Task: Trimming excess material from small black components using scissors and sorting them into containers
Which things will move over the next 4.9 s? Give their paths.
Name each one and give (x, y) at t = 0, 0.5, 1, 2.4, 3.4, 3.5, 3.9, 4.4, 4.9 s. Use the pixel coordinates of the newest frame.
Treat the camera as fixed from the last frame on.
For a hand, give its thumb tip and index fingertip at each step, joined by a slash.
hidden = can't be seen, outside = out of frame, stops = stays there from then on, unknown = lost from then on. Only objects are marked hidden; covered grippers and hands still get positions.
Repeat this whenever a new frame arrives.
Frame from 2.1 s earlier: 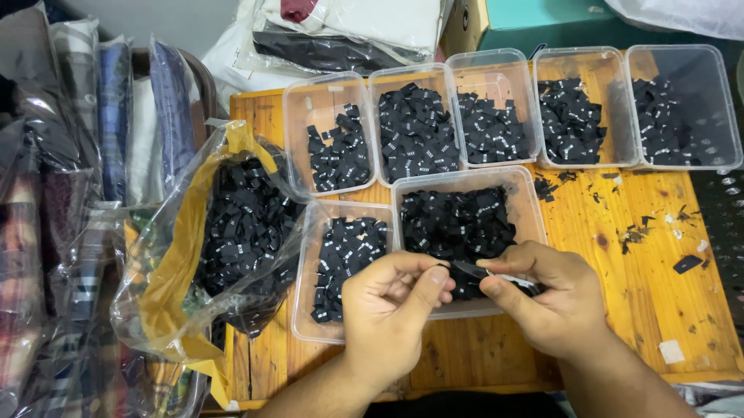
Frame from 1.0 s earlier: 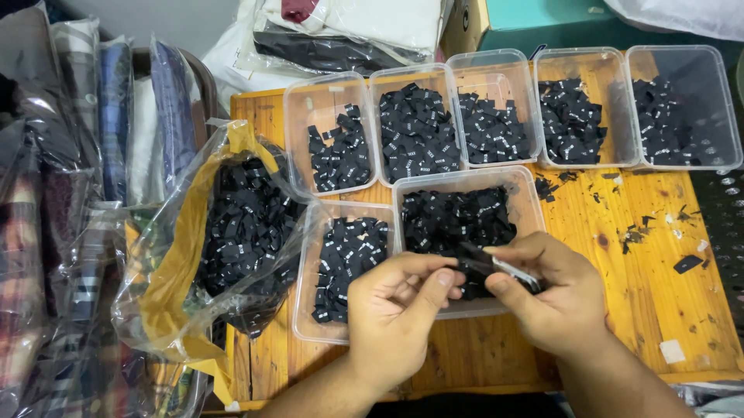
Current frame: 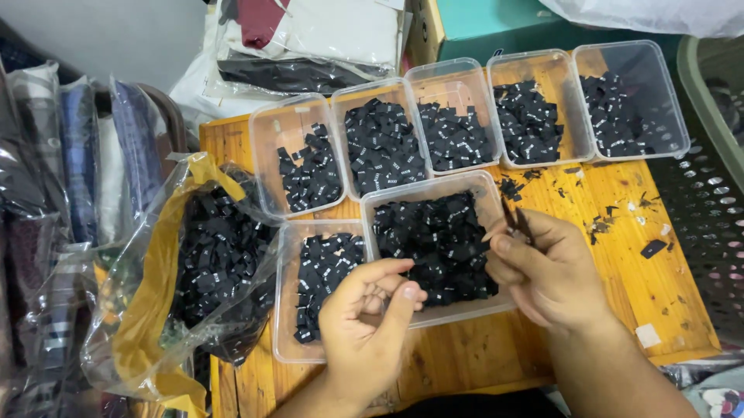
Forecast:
metal thread snips: (520, 230) (582, 164) (554, 180) (466, 239) (469, 244) (478, 236) (472, 247) (471, 253) (437, 260)
small black fabric label: hidden hidden hidden (428, 253) (423, 259) (430, 254) (421, 264) (419, 268) (390, 261)
left hand: (411, 286)/(409, 264) (393, 281)/(393, 268) (355, 276)/(352, 273) (414, 273)/(411, 258) (409, 276)/(402, 258) (410, 275)/(407, 260) (419, 279)/(409, 259) (414, 280)/(411, 265) (389, 272)/(388, 265)
right hand: (494, 242)/(496, 247) (562, 148)/(563, 156) (526, 173)/(527, 178) (439, 254)/(445, 262) (436, 258)/(435, 258) (442, 249)/(446, 250) (435, 262)/(440, 265) (432, 268)/(434, 269) (449, 264)/(423, 258)

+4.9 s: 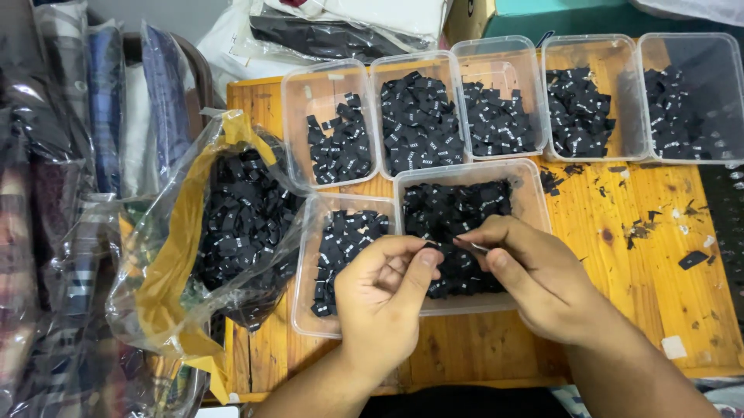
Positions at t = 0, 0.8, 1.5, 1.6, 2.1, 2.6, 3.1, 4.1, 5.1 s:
metal thread snips: (479, 248) (478, 265) (477, 266) (477, 266) (478, 266) (478, 267) (479, 268) (479, 269) (484, 264)
small black fabric label: (431, 244) (438, 258) stops
left hand: (429, 256)/(428, 248) (430, 264)/(432, 259) (432, 269)/(431, 260) (432, 269)/(431, 260) (435, 271)/(431, 262) (433, 270)/(431, 262) (433, 272)/(432, 263) (438, 275)/(436, 269) (439, 274)/(442, 269)
right hand: (495, 254)/(463, 244) (470, 281)/(471, 256) (471, 280)/(470, 259) (472, 282)/(471, 258) (472, 279)/(470, 258) (470, 281)/(471, 260) (472, 280)/(472, 262) (471, 283)/(473, 262) (480, 278)/(478, 256)

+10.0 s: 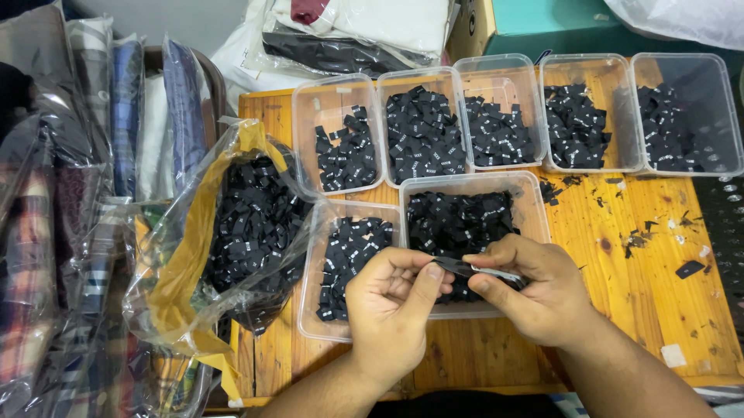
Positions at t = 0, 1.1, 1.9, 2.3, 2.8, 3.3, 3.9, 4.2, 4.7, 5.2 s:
metal thread snips: (480, 273) (481, 271) (486, 262) stops
small black fabric label: (437, 261) (434, 258) (435, 253) (440, 256) (445, 268) (450, 264) (455, 267) (462, 272) (458, 281) (460, 279)
left hand: (438, 268)/(435, 265) (433, 266)/(430, 265) (434, 263)/(433, 259) (436, 266)/(434, 254) (440, 276)/(447, 261) (449, 276)/(448, 250) (451, 272)/(453, 259) (458, 279)/(455, 274) (458, 286)/(443, 293) (464, 287)/(447, 290)
right hand: (474, 282)/(474, 266) (474, 279)/(473, 266) (487, 270)/(481, 259) (488, 267)/(481, 255) (491, 266)/(484, 253) (494, 268)/(485, 253) (493, 269)/(485, 256) stops

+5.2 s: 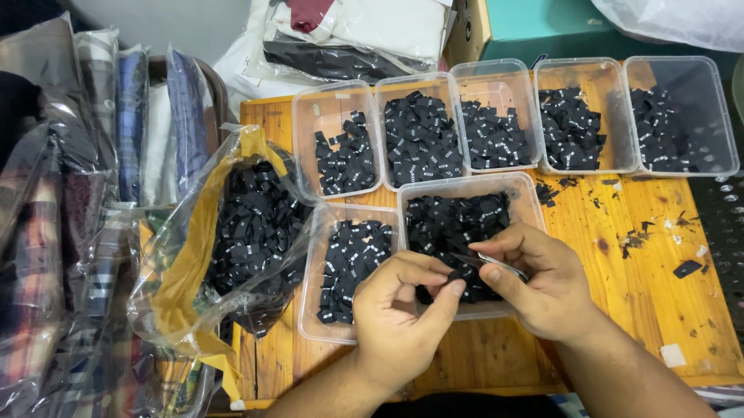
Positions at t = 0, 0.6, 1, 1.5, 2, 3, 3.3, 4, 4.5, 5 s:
small black fabric label: (455, 275) (458, 282) (455, 277) (452, 274) (452, 270) (456, 269) (456, 271) (457, 271) (441, 257) (437, 255)
left hand: (459, 283)/(442, 286) (466, 287)/(444, 296) (462, 282)/(442, 290) (457, 278)/(439, 287) (452, 276)/(442, 278) (451, 277)/(449, 270) (453, 280)/(451, 276) (453, 280)/(448, 278) (436, 268)/(435, 260) (434, 266)/(435, 263)

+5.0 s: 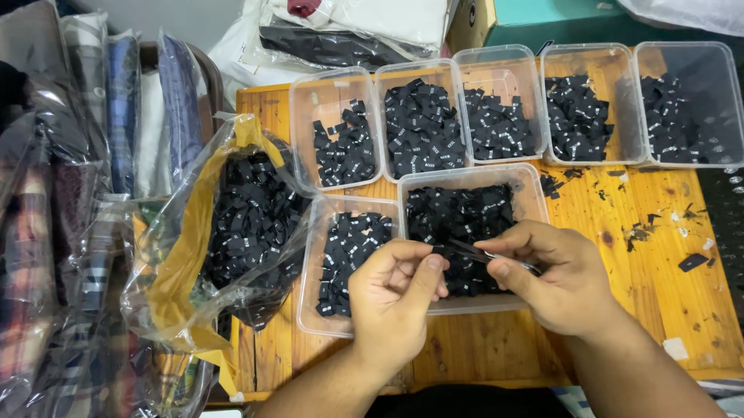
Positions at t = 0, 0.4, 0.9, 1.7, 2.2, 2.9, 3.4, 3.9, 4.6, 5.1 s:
metal thread snips: (489, 255) (486, 256) (484, 259) (485, 260) (483, 263) (482, 265) (481, 265) (480, 267) stops
small black fabric label: (439, 250) (440, 249) (434, 249) (434, 250) (438, 255) (441, 258) (441, 258) (439, 259) (441, 262) (444, 266)
right hand: (493, 264)/(484, 252) (487, 261)/(480, 254) (478, 270)/(476, 254) (480, 270)/(478, 259) (477, 274)/(476, 260) (476, 277)/(475, 262) (474, 278)/(473, 262) stops

